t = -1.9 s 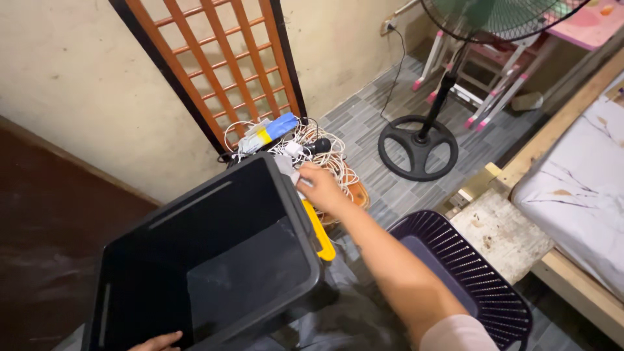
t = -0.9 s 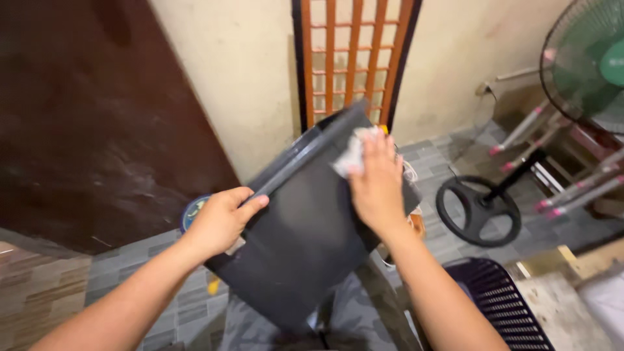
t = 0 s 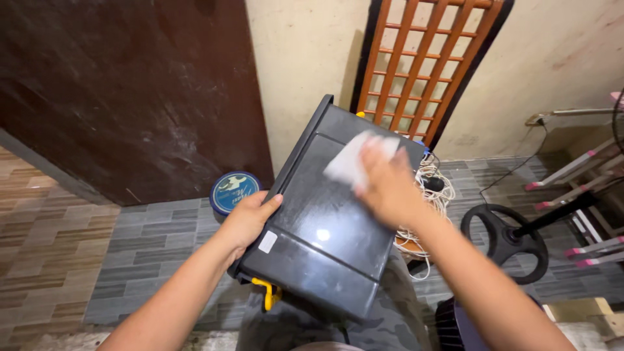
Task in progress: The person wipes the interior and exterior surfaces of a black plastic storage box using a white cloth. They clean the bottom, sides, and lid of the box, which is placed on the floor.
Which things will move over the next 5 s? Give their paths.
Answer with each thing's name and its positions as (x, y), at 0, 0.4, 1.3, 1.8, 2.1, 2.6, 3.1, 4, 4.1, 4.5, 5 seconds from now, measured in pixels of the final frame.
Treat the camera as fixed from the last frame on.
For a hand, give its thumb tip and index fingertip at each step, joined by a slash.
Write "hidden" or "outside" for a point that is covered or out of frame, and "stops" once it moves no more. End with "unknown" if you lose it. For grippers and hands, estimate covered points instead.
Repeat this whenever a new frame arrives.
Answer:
black storage box with yellow handles: (327, 210) (321, 199) (284, 236) (291, 209) (292, 210) (284, 193) (305, 202) (354, 226) (350, 228) (335, 222) (313, 201)
white wipe: (358, 161) (386, 161) (307, 161) (261, 199) (263, 164) (348, 170) (361, 156) (330, 180) (321, 186) (321, 133) (310, 235)
left hand: (279, 196)/(288, 205) (272, 192)/(280, 197) (204, 202)/(235, 210) (201, 140)/(236, 152) (200, 139)/(234, 152) (165, 120)/(206, 128) (232, 220)/(193, 165) (244, 194)/(284, 156) (233, 168)/(285, 148) (259, 116)/(274, 121) (220, 109)/(241, 113)
right hand: (353, 196)/(355, 156) (369, 203)/(364, 171) (334, 171)/(314, 164) (284, 250)/(253, 219) (275, 207)/(246, 183) (345, 243)/(350, 182) (362, 228)/(371, 176) (316, 236)/(302, 208) (314, 241)/(290, 215) (300, 194)/(283, 160) (305, 283)/(290, 255)

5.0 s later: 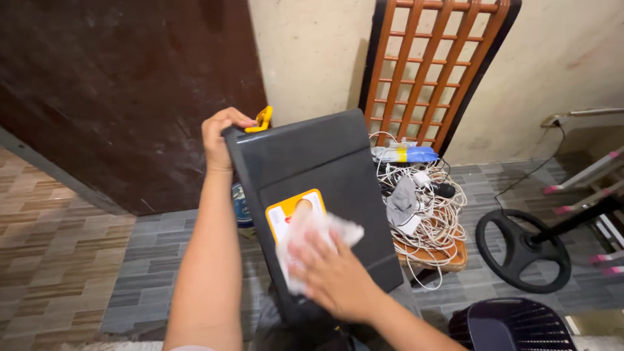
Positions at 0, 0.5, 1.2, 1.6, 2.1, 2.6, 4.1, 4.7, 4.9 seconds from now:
black storage box with yellow handles: (317, 210) (309, 207) (293, 184) (301, 172) (328, 168) (309, 235) (301, 221) (294, 249) (303, 247)
white wipe: (314, 244) (352, 183) (309, 234) (309, 218) (374, 199) (353, 206) (312, 143) (269, 254) (262, 182)
left hand: (227, 121)/(246, 125) (218, 114)/(240, 120) (249, 222)/(241, 201) (302, 261)/(268, 224) (302, 241)/(293, 202) (253, 226)/(231, 192) (184, 150)/(207, 151) (190, 207)/(197, 133) (197, 206)/(200, 136)
right hand: (309, 292)/(293, 263) (345, 218)/(339, 187) (301, 277)/(286, 247) (303, 264)/(287, 240) (368, 225)/(365, 202) (361, 213)/(361, 205) (322, 200)/(291, 161) (286, 268)/(254, 273) (269, 213)/(238, 193)

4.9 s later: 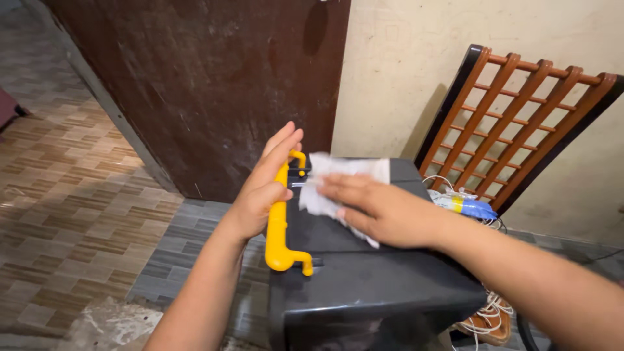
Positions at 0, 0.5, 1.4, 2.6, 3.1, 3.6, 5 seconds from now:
black storage box with yellow handles: (369, 258) (372, 267) (377, 262) (364, 243) (362, 248) (323, 241) (367, 265)
white wipe: (341, 190) (329, 175) (344, 310) (374, 316) (472, 261) (438, 249) (497, 276)
left hand: (285, 196)/(302, 137) (287, 203)/(296, 133) (302, 192)/(333, 155) (308, 126)/(324, 126) (312, 131)/(324, 129) (288, 176)/(291, 133) (384, 247)/(386, 215)
right hand: (341, 219)/(316, 195) (326, 188)/(296, 135) (354, 339)/(306, 306) (359, 340)/(333, 315) (448, 250)/(456, 217) (414, 261)/(411, 200) (485, 277)/(484, 274)

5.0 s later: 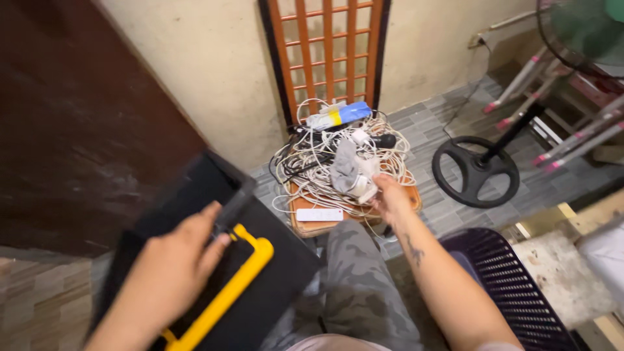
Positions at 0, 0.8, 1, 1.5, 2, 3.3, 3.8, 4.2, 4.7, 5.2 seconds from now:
black storage box with yellow handles: (215, 268) (236, 231) (225, 230) (225, 243) (296, 219) (282, 256) (276, 242) (275, 245) (261, 233) (250, 272)
white wipe: (366, 183) (328, 134) stops
gray cloth: (344, 166) (346, 163) (345, 167) (200, 202) (125, 282) (226, 235) (279, 239) (301, 222) (343, 220) (166, 325)
left hand: (224, 240)/(213, 203) (284, 307)/(269, 255) (274, 288)/(250, 255) (180, 181)/(173, 177) (214, 185)/(227, 184) (261, 260)/(234, 179) (269, 266)/(263, 221) (251, 260)/(255, 234) (189, 246)/(203, 224) outside/(119, 332)
right hand: (376, 178)/(375, 174) (352, 171)/(357, 162) (355, 163)/(358, 163) (296, 162)/(287, 164) (190, 295)/(197, 269) (265, 253)/(253, 218) (293, 256)/(274, 232) (322, 242)/(323, 223) (365, 234)/(365, 206) (208, 336)/(184, 280)

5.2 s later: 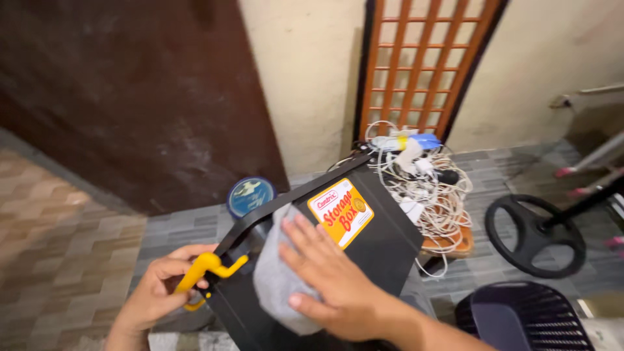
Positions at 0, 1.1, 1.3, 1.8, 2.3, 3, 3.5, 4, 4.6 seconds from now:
black storage box with yellow handles: (317, 258) (309, 263) (319, 249) (304, 259) (310, 203) (326, 228) (341, 233) (314, 232) (346, 242)
gray cloth: (283, 273) (348, 189) (292, 302) (394, 207) (419, 167) (333, 266) (335, 180) (381, 159) (314, 181)
left hand: (191, 293)/(206, 278) (299, 303)/(286, 237) (284, 300)/(279, 237) (278, 263)/(250, 201) (223, 170)/(213, 174) (328, 298)/(319, 219) (338, 308)/(319, 209) (277, 295)/(277, 242) (233, 279)/(232, 263)
right hand: (293, 298)/(281, 245) (354, 204)/(359, 178) (305, 315)/(291, 281) (388, 239)/(378, 219) (443, 178)/(423, 164) (352, 303)/(330, 255) (343, 239)/(344, 177) (414, 208)/(410, 196) (355, 240)/(334, 190)

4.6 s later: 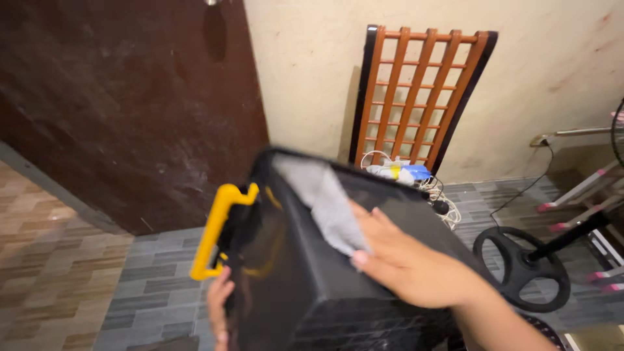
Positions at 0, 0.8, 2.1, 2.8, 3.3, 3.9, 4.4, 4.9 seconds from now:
black storage box with yellow handles: (346, 263) (315, 282) (339, 279) (329, 282) (338, 281) (377, 304) (373, 305) (358, 299)
gray cloth: (324, 200) (399, 247) (355, 258) (417, 210) (455, 214) (534, 294) (311, 277) (305, 287)
left hand: (229, 296)/(229, 281) (256, 325)/(221, 262) (261, 239)/(275, 229) (197, 217)/(205, 216) (210, 217)/(228, 226) (200, 323)/(238, 303) (331, 232)/(333, 205) (315, 224)/(328, 208)
right hand: (359, 257)/(340, 210) (413, 274)/(408, 239) (333, 314)/(342, 284) (430, 236)/(421, 228) (467, 245)/(471, 219) (547, 317)/(524, 306) (348, 295)/(328, 276) (312, 320)/(297, 294)

